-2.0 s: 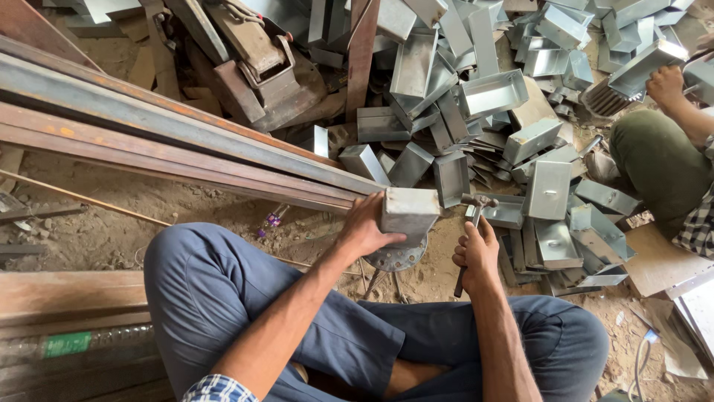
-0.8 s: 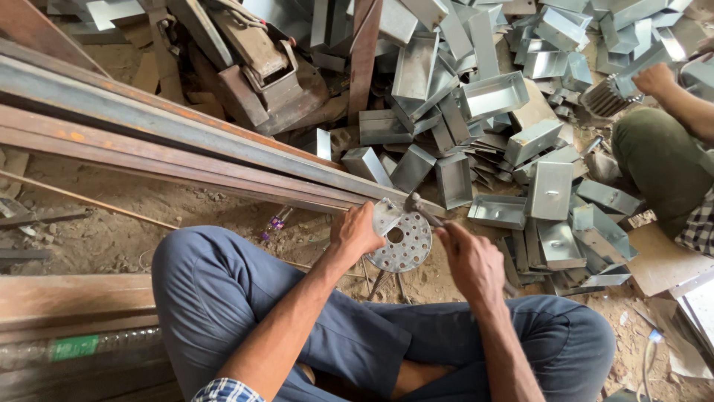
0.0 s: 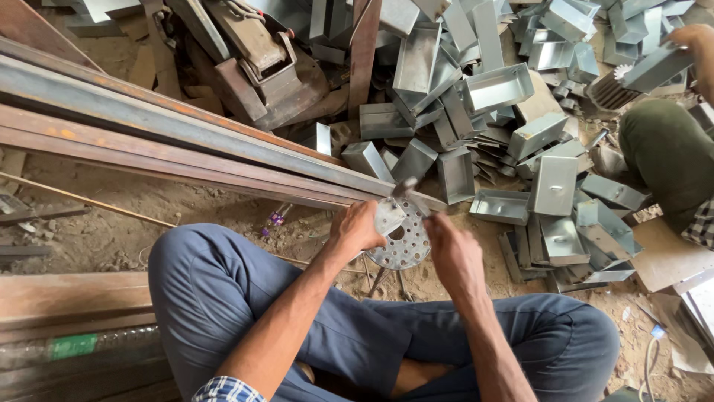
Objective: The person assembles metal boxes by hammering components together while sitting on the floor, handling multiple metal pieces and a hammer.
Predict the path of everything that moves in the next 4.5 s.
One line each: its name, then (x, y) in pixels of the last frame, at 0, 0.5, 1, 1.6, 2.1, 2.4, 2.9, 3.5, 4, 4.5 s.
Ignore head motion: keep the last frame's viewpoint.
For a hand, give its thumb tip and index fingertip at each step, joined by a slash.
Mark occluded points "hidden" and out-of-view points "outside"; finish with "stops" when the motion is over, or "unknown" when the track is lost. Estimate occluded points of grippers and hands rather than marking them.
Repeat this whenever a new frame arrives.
small sheet metal box: (386, 219) (385, 217) (391, 210) (398, 192) (401, 198) (411, 215) (395, 203) (389, 203) (391, 205) (396, 206)
ball-peen hammer: (422, 209) (413, 206) (451, 204) (452, 220) (472, 219) (461, 221) (462, 209) (468, 190) (474, 188) (480, 194)
left hand: (380, 242)/(369, 216) (382, 243)/(371, 213) (383, 190)/(387, 191) (376, 181)/(379, 181) (371, 181)/(350, 174) (419, 234)/(402, 203) (396, 221)/(380, 198) (391, 208)/(377, 197) (392, 211)/(376, 198) (397, 212)/(378, 194)
right hand: (430, 222)/(429, 229) (420, 218)/(431, 228) (449, 211)/(445, 228) (431, 212)/(439, 222) (444, 209)/(458, 217) (433, 215)/(447, 222) (462, 206)/(449, 217) (461, 203)/(457, 212) (462, 202)/(457, 209) (467, 208)/(459, 215)

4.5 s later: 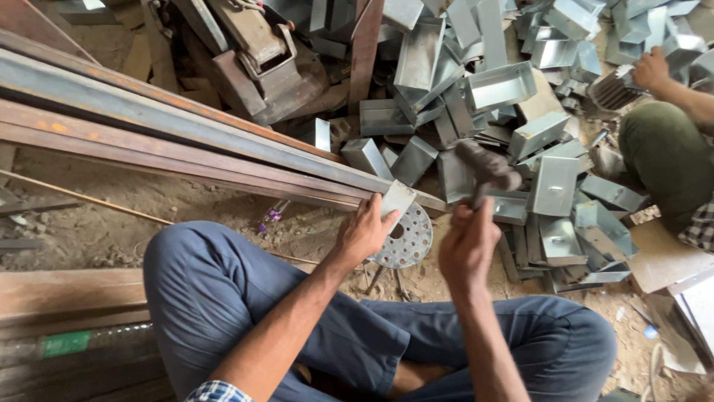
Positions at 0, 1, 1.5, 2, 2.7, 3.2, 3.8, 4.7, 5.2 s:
small sheet metal box: (395, 205) (396, 194) (400, 193) (400, 194) (401, 198) (398, 199) (401, 192) (399, 199) (398, 203)
ball-peen hammer: (482, 193) (468, 216) (452, 217) (496, 204) (449, 199) (448, 185) (471, 231) (464, 234) (464, 235)
left hand: (396, 211)/(377, 193) (407, 225)/(378, 169) (406, 225)/(381, 170) (401, 230)/(385, 171) (401, 237)/(389, 174) (398, 235)/(389, 179) (415, 222)/(384, 172) stops
right hand: (469, 208)/(461, 215) (466, 243)/(477, 204) (447, 259)/(455, 214) (484, 247)/(505, 202) (450, 230)/(458, 190) (459, 216)/(460, 176) (465, 228)/(475, 210) (460, 231)/(471, 215) (459, 233)/(472, 217)

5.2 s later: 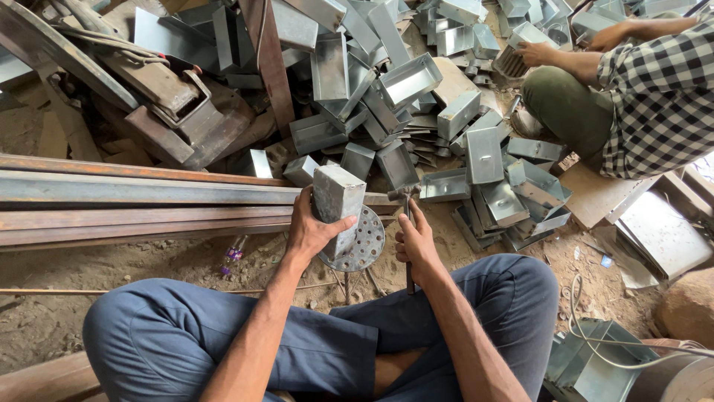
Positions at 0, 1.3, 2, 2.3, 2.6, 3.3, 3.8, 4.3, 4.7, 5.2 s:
small sheet metal box: (338, 207) (338, 211) (342, 212) (352, 221) (352, 222) (350, 223) (352, 224) (352, 225) (347, 218) (335, 213)
left hand: (354, 224)/(318, 184) (353, 225)/(315, 187) (356, 238)/(321, 196) (358, 255)/(331, 200) (357, 256)/(330, 202) (356, 256)/(329, 205) (356, 257)/(330, 206) (359, 257)/(329, 202) (347, 252)/(329, 196) (344, 245)/(343, 189)

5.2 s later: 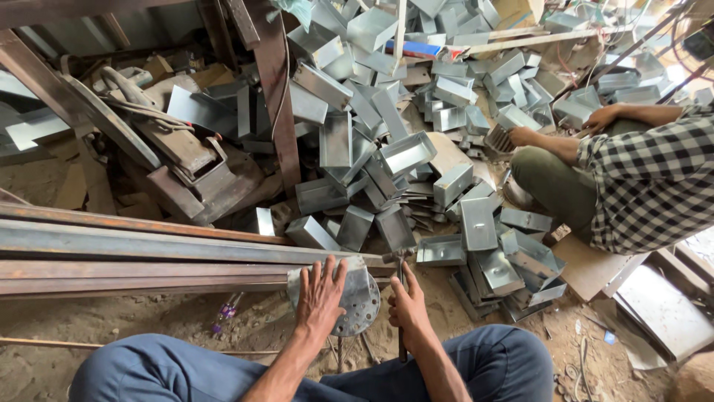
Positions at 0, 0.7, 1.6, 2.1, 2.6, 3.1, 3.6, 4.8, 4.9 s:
small sheet metal box: (332, 279) (346, 283) (353, 282) (353, 284) (344, 280) (345, 250) (325, 282) (320, 256) (320, 256)
ball-peen hammer: (400, 284) (399, 281) (371, 270) (369, 269) (401, 260) (411, 285) stops
left hand: (340, 312)/(342, 256) (353, 302)/(334, 266) (338, 302)/(332, 282) (342, 305)/(333, 280) (350, 301)/(336, 284) (350, 277)/(341, 267) (334, 263)/(333, 266) (315, 254)/(315, 252) (316, 254)/(315, 253)
right hand: (393, 282)/(403, 265) (392, 286)/(397, 256) (375, 300)/(376, 256) (370, 299)/(375, 258) (399, 263)/(394, 266) (414, 273)/(404, 270) (415, 267)/(402, 275) (409, 271)/(400, 268) (408, 271)/(400, 269)

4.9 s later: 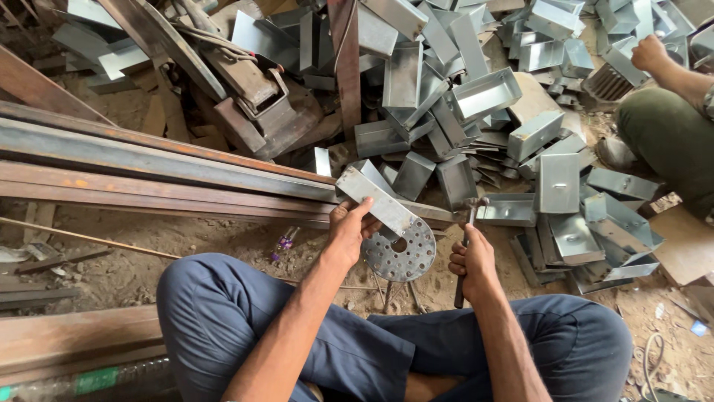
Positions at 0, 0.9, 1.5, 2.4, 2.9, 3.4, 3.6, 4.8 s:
small sheet metal box: (375, 202) (375, 205) (377, 217) (388, 234) (390, 232) (382, 243) (392, 235) (389, 235)
ball-peen hammer: (466, 238) (466, 238) (464, 237) (446, 215) (431, 205) (442, 226) (461, 225) (463, 214)
left hand: (371, 200)/(370, 199) (371, 203)/(372, 203) (372, 203)/(381, 210) (383, 256)/(373, 233) (391, 251)/(378, 225) (391, 230)/(380, 223) (387, 222)/(384, 219) (385, 223)/(373, 212)
right hand: (468, 227)/(459, 225) (466, 230)/(456, 223) (465, 227)/(456, 225) (447, 235)/(447, 241) (427, 233)/(431, 233) (440, 232)/(430, 239) (461, 232)/(447, 236) (460, 221)/(447, 231)

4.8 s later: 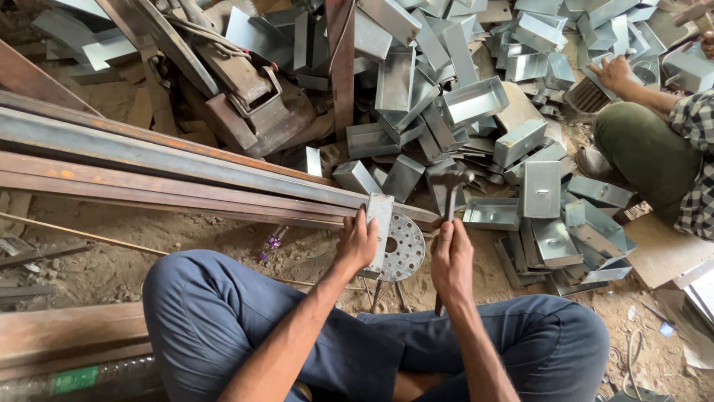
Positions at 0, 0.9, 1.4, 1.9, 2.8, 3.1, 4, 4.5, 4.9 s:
small sheet metal box: (376, 232) (376, 229) (374, 228) (382, 230) (376, 227) (376, 227) (380, 201) stops
ball-peen hammer: (450, 212) (402, 272) (404, 265) (436, 260) (424, 249) stops
left hand: (372, 220)/(361, 210) (373, 214)/(364, 194) (371, 212)/(362, 196) (395, 233)/(366, 203) (381, 259)/(358, 199) (387, 252)/(355, 199) (394, 225)/(355, 178) stops
right hand: (446, 219)/(433, 229) (395, 285)/(403, 281) (399, 286)/(415, 279) (439, 253)/(424, 250) (423, 257)/(428, 227) (424, 250)/(434, 229) stops

